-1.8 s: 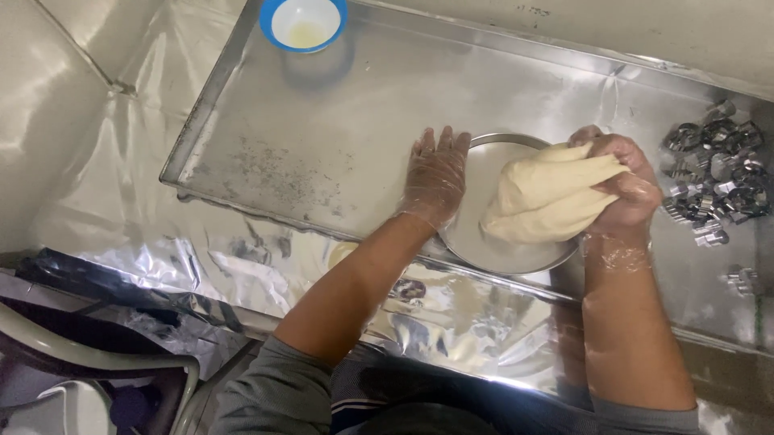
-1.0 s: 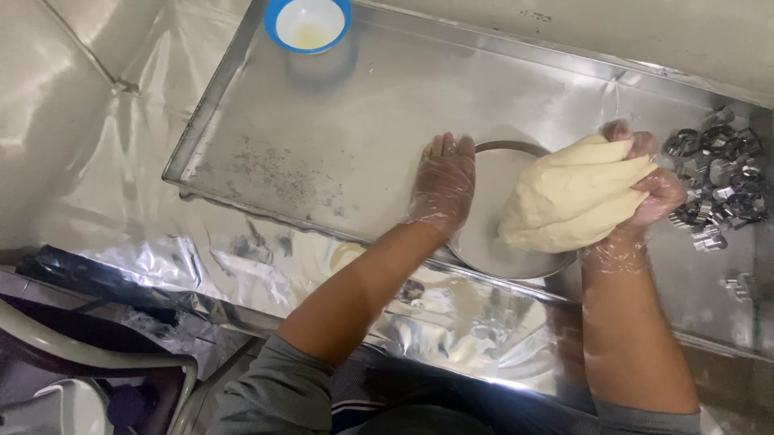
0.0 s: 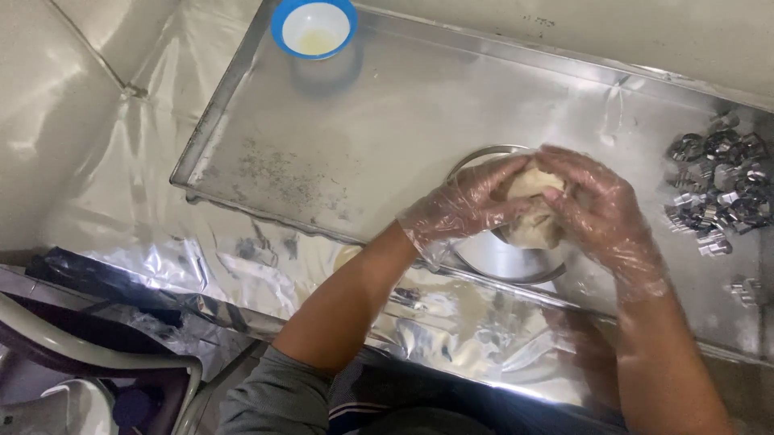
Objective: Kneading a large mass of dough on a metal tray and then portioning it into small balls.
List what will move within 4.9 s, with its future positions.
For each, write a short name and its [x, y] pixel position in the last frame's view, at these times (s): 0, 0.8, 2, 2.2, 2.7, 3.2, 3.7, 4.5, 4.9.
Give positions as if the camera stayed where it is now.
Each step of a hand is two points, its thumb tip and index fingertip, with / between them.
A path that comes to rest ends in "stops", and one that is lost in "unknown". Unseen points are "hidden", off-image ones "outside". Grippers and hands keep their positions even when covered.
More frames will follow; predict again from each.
large mass of pale dough: [535, 205] [521, 215] [521, 214] [520, 214] [512, 209] [510, 193] [508, 209] [499, 213] [502, 237]
left hand: [529, 206]/[545, 162] [535, 205]/[551, 155] [512, 185]/[516, 161] [486, 200]/[519, 188] [522, 229]/[531, 158] [486, 156]/[509, 131] [503, 192]/[506, 145] [482, 149]/[486, 141] [466, 169]/[485, 149]
right hand: [547, 193]/[539, 159] [529, 203]/[540, 156] [574, 179]/[555, 218] [558, 178]/[554, 200] [554, 163]/[542, 182] [489, 209]/[483, 198] [562, 177]/[551, 156] [492, 204]/[495, 176] [499, 250]/[490, 214]

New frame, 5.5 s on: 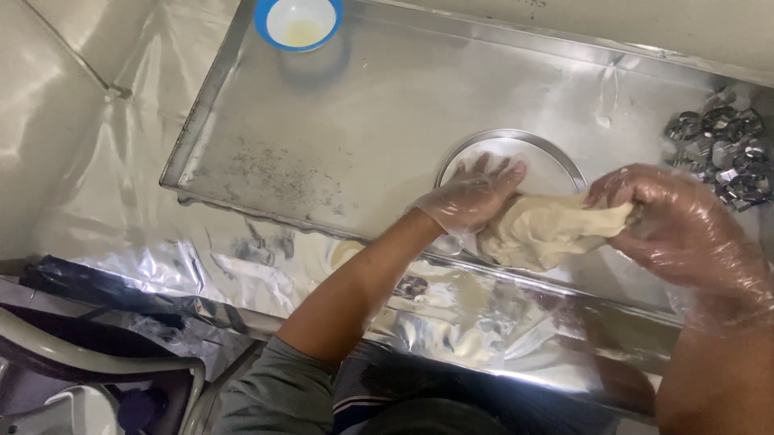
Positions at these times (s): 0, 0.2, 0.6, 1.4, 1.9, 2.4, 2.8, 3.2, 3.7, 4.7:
large mass of pale dough: [547, 230] [544, 228] [551, 210] [523, 195] [535, 202] [529, 208] [520, 211] [520, 216] [515, 214] [529, 183]
left hand: [524, 167]/[523, 161] [528, 168]/[530, 165] [524, 167]/[534, 175] [495, 138]/[522, 149] [518, 181]/[528, 169] [512, 196]/[520, 159] [505, 175]/[514, 163] [508, 167]/[512, 173] [517, 146]/[498, 182] [479, 138]/[501, 128]
right hand: [592, 241]/[599, 224] [591, 225]/[593, 206] [606, 175]/[605, 165] [591, 205]/[566, 142] [508, 294]/[493, 243] [540, 196]/[550, 196] [507, 226]/[546, 182] [511, 237]/[532, 183] [548, 231]/[520, 194] [581, 157]/[537, 158]

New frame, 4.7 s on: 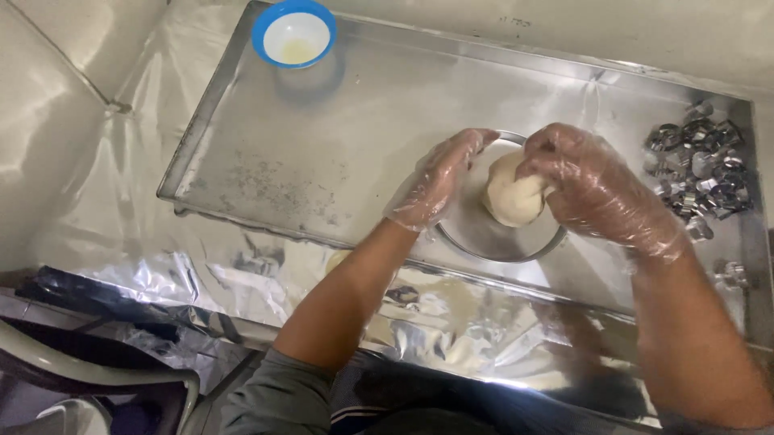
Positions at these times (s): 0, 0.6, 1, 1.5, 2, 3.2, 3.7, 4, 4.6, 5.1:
large mass of pale dough: [516, 191] [504, 193] [494, 193] [487, 180] [490, 190] [477, 198] [508, 178] [517, 180] [551, 185] [501, 179]
left hand: [468, 148]/[489, 139] [454, 132]/[454, 124] [437, 155]/[431, 161] [428, 165]/[424, 169] [432, 165]/[427, 164] [429, 157]/[430, 167] [427, 153]/[431, 166] [434, 166]/[437, 167] stops
right hand: [565, 165]/[522, 167] [490, 204]/[521, 170] [467, 213]/[494, 155] [444, 207]/[473, 149] [511, 145]/[519, 145] [476, 242]/[498, 165] [529, 190]/[530, 166] [552, 192]/[539, 157] [580, 186]/[569, 146] [490, 179]/[520, 144]

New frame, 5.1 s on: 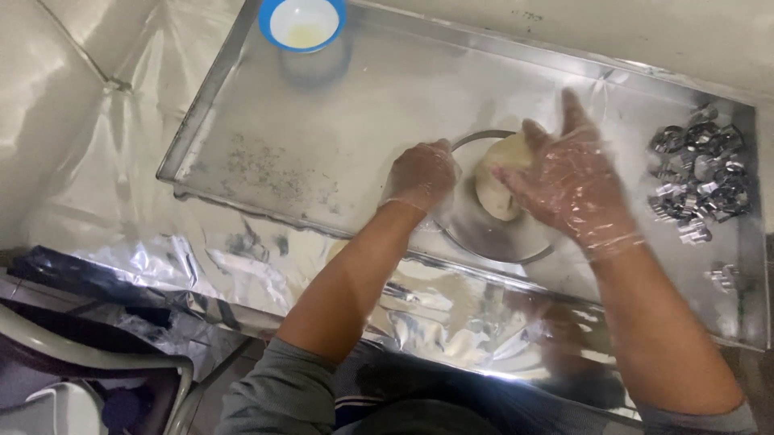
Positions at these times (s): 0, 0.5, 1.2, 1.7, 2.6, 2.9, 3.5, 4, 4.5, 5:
large mass of pale dough: [505, 176] [493, 179] [500, 182] [510, 176] [556, 199] [529, 212] [496, 198] [503, 202] [499, 195] [506, 183]
left hand: [439, 164]/[443, 163] [436, 174]/[437, 163] [443, 164]/[441, 166] [441, 165]/[439, 168] [432, 180]/[432, 168] [439, 183]/[441, 168] [445, 169]/[443, 174] [438, 173]/[439, 172] stops
right hand: [495, 176]/[526, 142] [455, 217]/[499, 151] [472, 237]/[540, 153] [516, 198]/[532, 161] [582, 202]/[576, 186] [546, 194]/[550, 184] [463, 221]/[502, 158] [531, 153]/[543, 114] [484, 246]/[531, 159] [516, 194]/[526, 156]

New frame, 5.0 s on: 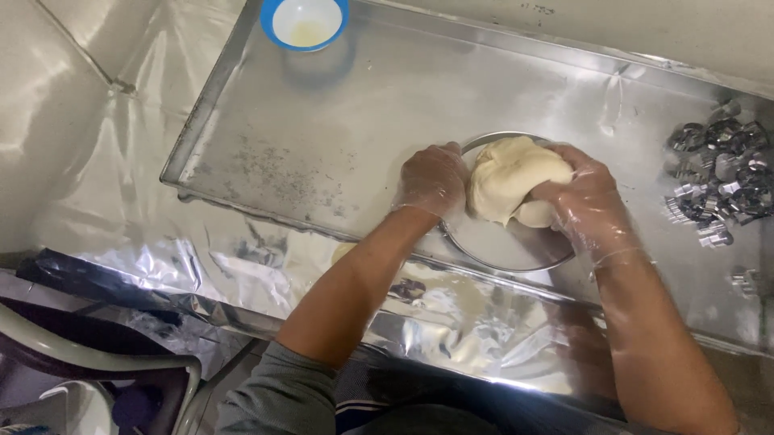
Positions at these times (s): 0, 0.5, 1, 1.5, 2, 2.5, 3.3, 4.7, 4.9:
large mass of pale dough: [515, 179] [515, 173] [540, 167] [554, 205] [507, 214] [510, 218] [508, 208] [584, 181] [533, 186]
left hand: [446, 168]/[444, 169] [454, 197]/[450, 171] [448, 177]/[446, 171] [449, 180]/[449, 167] [452, 168]/[450, 168] [447, 179]/[447, 182] [446, 176]/[445, 178] [431, 171]/[430, 168] [430, 165]/[421, 168]
right hand: [525, 190]/[536, 150] [534, 173]/[529, 146] [575, 156]/[564, 143] [593, 217]/[579, 177] [490, 219]/[544, 152] [500, 195]/[522, 157] [478, 251]/[529, 167] [602, 182]/[580, 156] [534, 198]/[523, 156]

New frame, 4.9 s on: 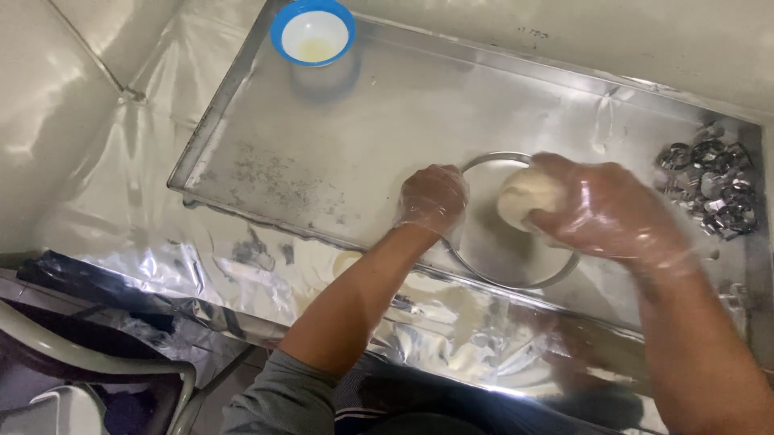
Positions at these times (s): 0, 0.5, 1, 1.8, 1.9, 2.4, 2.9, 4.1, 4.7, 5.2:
large mass of pale dough: [532, 198] [525, 196] [514, 192] [544, 185] [559, 189] [538, 208] [510, 206] [513, 218] [506, 212] [515, 215]
left hand: [434, 176]/[425, 179] [434, 171]/[431, 184] [442, 180]/[440, 195] [438, 178]/[430, 173] [438, 179]/[429, 176] [436, 178]/[425, 178] [441, 196]/[438, 184] [453, 233]/[446, 184] [451, 195]/[445, 198] [455, 199]/[448, 197]
right hand: [533, 209]/[523, 169] [608, 164]/[598, 112] [497, 227]/[548, 164] [561, 198]/[577, 160] [576, 195]/[595, 154] [570, 175]/[566, 180] [523, 190]/[515, 163] [569, 239]/[554, 217] [489, 238]/[532, 219] [525, 214]/[529, 206]

